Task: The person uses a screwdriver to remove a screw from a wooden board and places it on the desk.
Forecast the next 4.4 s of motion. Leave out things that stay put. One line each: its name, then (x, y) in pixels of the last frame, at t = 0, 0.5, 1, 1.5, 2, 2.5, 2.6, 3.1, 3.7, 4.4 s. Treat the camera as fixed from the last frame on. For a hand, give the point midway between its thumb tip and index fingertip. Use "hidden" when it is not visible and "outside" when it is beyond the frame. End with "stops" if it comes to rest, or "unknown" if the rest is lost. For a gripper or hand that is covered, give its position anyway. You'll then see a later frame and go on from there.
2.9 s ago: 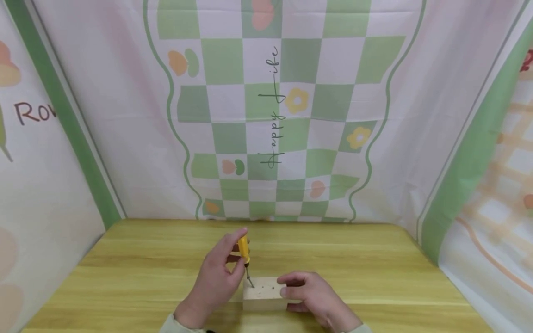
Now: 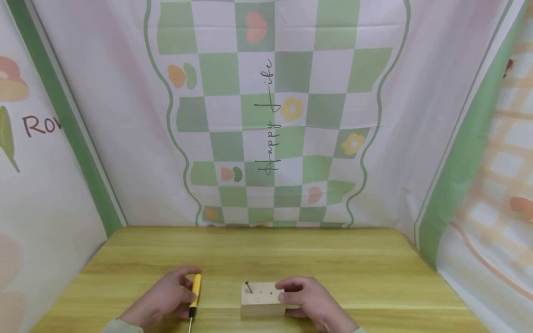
left hand: (210, 284) (210, 286) (207, 287) (223, 264) (256, 286) (259, 289) stops
right hand: (287, 292) (288, 292) (288, 292) (288, 293) (288, 293) (288, 292) (289, 290) (308, 258) (271, 274) (258, 283)

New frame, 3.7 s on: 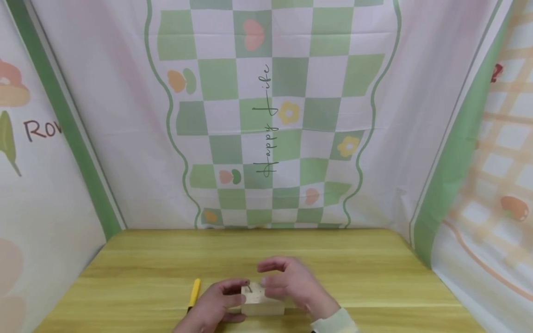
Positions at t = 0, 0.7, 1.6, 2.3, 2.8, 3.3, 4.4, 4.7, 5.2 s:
small dark screw: (249, 288) (250, 287) (248, 287) (247, 289) (246, 290) (246, 290) (249, 293) (249, 293) (265, 281)
right hand: (270, 273) (258, 283) (254, 285) (252, 291) (256, 292) (256, 290) (262, 288) (263, 290) (272, 276)

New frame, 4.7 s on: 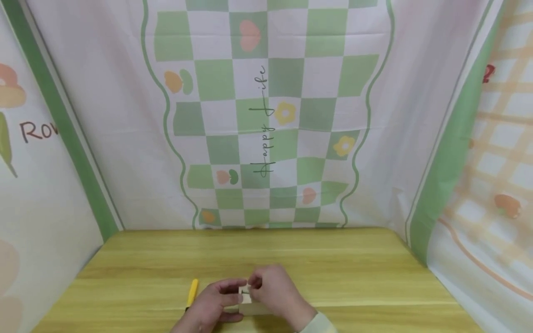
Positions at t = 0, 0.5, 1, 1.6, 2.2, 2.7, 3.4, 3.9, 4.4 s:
small dark screw: (247, 292) (262, 280) (285, 274) (320, 272) (324, 301) (304, 312) hidden hidden hidden
right hand: (260, 289) (269, 275) (291, 264) (329, 266) (334, 301) (333, 301) (332, 292) (336, 290) unknown

